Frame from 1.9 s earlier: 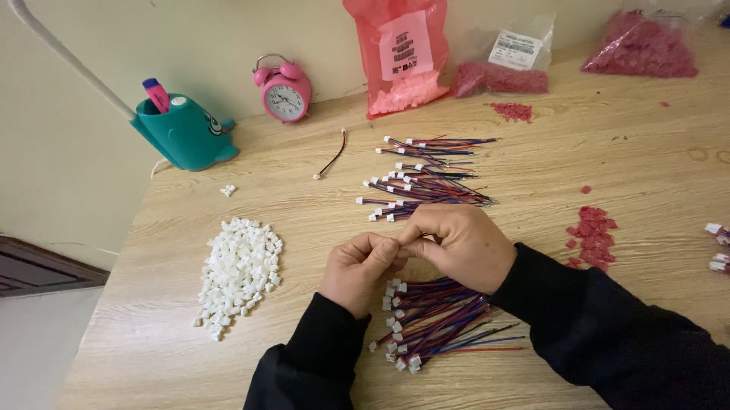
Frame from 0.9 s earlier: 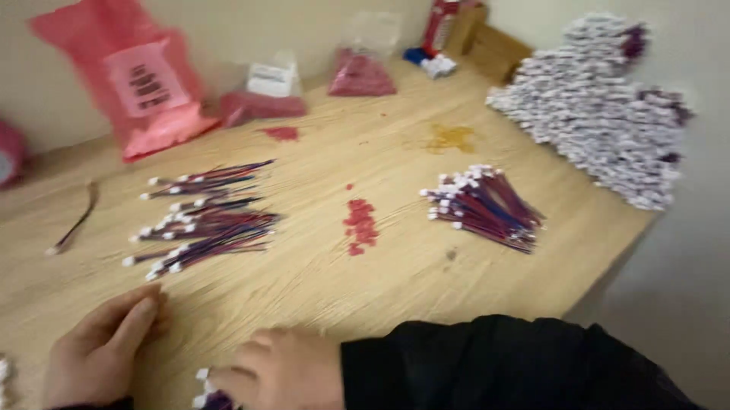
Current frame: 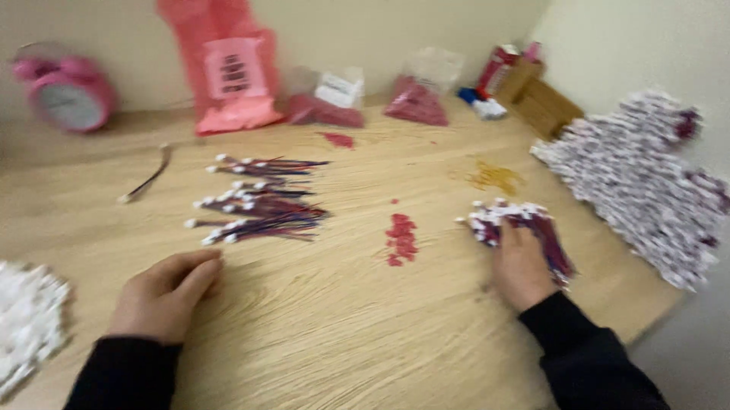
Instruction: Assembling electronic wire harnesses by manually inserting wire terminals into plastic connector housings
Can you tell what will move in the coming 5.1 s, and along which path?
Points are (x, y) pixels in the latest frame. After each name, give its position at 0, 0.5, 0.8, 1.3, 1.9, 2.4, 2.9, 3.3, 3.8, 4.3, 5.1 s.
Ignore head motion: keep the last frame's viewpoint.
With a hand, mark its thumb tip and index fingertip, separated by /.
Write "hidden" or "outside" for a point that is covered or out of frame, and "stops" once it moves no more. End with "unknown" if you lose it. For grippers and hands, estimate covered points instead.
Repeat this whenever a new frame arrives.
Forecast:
red and blue wire harness with white connector: hidden hidden hidden hidden (278, 251) (283, 248) (284, 249) (285, 249) (286, 249) (289, 252) (257, 248)
left hand: (213, 265)/(220, 262) (223, 256)/(227, 242) (225, 256)/(225, 241) (264, 257)/(257, 240) (222, 244)/(223, 237) (243, 252)/(246, 245) (247, 252)/(249, 246) (248, 254)/(247, 248) (246, 258)/(247, 253) (252, 258)/(252, 253) (241, 250)/(239, 243)
right hand: (491, 282)/(503, 229) (269, 235)/(254, 221) (252, 244)/(253, 236) (254, 261)/(245, 259) (393, 203)/(400, 199) (404, 191)/(405, 188) (392, 195)/(396, 192) (395, 171)/(397, 165) (395, 195)/(380, 199) (358, 238)/(363, 232) (248, 234)/(239, 236)

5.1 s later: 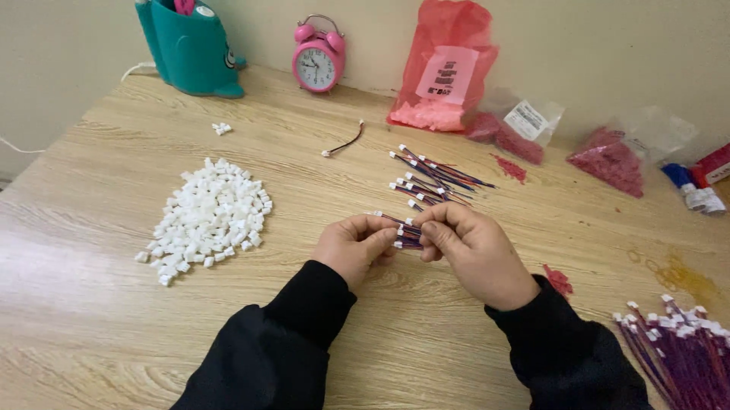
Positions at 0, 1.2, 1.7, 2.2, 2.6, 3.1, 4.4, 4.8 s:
red and blue wire harness with white connector: (408, 238) (427, 242) (429, 245) (430, 245) (428, 245) (435, 280) (420, 307) (420, 307)
red and blue wire harness with white connector: hidden hidden hidden hidden hidden hidden (422, 236) (436, 251)
left hand: (396, 234)/(394, 227) (394, 232)/(390, 216) (399, 234)/(396, 214) (403, 241)/(403, 218) (404, 247)/(405, 221) (406, 266)/(412, 259) (397, 226)/(381, 202) (393, 238)/(395, 229)
right hand: (426, 225)/(415, 223) (402, 238)/(398, 227) (403, 240)/(400, 228) (401, 249)/(398, 238) (400, 245)/(401, 237) (445, 226)/(462, 227) (434, 231)/(441, 230) (533, 211)/(531, 212)

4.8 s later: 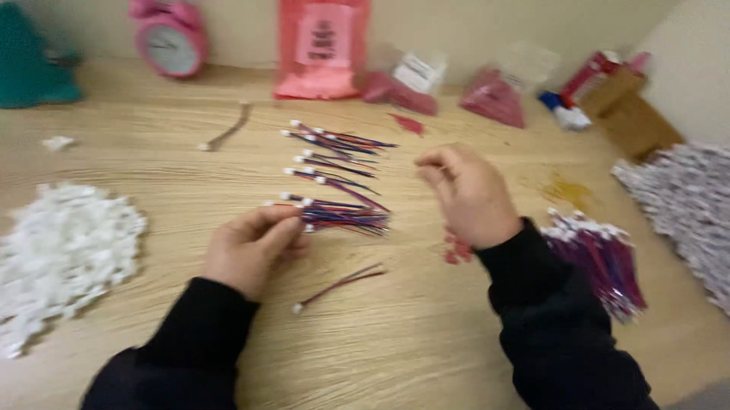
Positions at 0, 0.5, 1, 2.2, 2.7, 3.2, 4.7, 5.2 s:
red and blue wire harness with white connector: (344, 224) (347, 224) (344, 226) (346, 224) (320, 218) (329, 219) stops
left hand: (297, 223)/(298, 212) (293, 221)/(296, 212) (296, 222)/(300, 214) (302, 226)/(302, 216) (301, 218)/(305, 211) (300, 223)/(296, 206) (300, 223)/(287, 195) (301, 223)/(293, 199)
right hand: (421, 163)/(421, 164) (461, 218)/(449, 216) (438, 214)/(441, 210) (428, 184)/(430, 181) (318, 232)/(312, 215) (303, 226)/(301, 217) stops

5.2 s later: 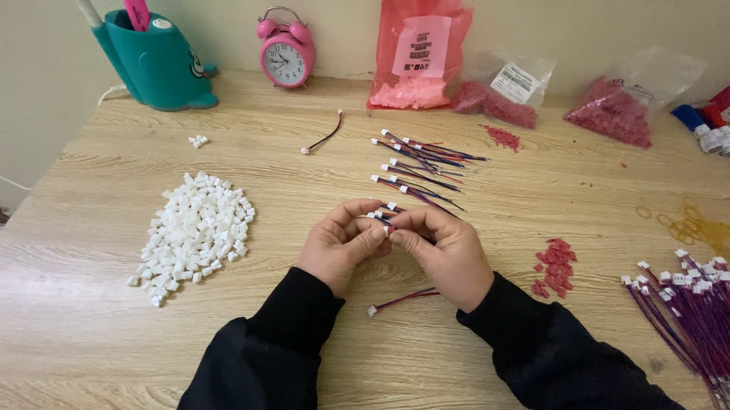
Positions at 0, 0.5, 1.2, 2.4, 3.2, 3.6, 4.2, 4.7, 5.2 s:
red and blue wire harness with white connector: (415, 232) (415, 235) (413, 236) (419, 238) (419, 300) (422, 310) stops
red and blue wire harness with white connector: hidden hidden hidden hidden hidden (409, 227) (413, 239) (428, 252) (417, 242)
left hand: (385, 230)/(379, 206) (384, 229)/(376, 206) (386, 229)/(379, 204) (400, 247)/(400, 218) (377, 242)/(383, 240) (370, 222)/(370, 207) (373, 227)/(375, 219) (388, 238)/(393, 230) (386, 239)/(389, 228)
right hand: (388, 231)/(386, 221) (388, 234)/(388, 221) (393, 234)/(388, 224) (394, 242)/(395, 237) (415, 232)/(428, 227) (429, 217)/(431, 217) (494, 196)/(493, 194) (550, 261)/(550, 255) (531, 265)/(537, 261)

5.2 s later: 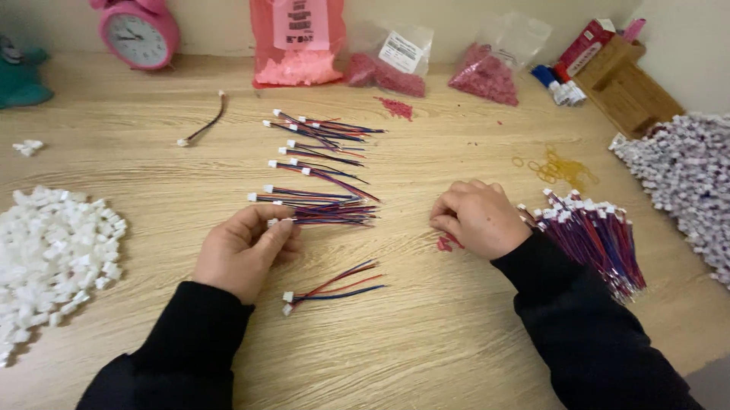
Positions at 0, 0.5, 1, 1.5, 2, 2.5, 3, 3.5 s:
red and blue wire harness with white connector: (323, 222) (318, 233) (294, 218) (307, 208) (310, 210) (308, 214) (305, 216) (314, 216)
left hand: (289, 225)/(292, 213) (281, 213)/(283, 207) (279, 212)/(279, 201) (273, 214)/(272, 204) (279, 214)/(274, 209) (271, 211)/(265, 198) (279, 226)/(273, 202) (291, 226)/(289, 199)
right hand: (432, 223)/(437, 219) (406, 208)/(415, 204) (299, 213)/(286, 198) (279, 214)/(275, 206) (280, 214)/(274, 205) (276, 218)/(268, 206) (281, 236)/(273, 225) (284, 228)/(283, 218)

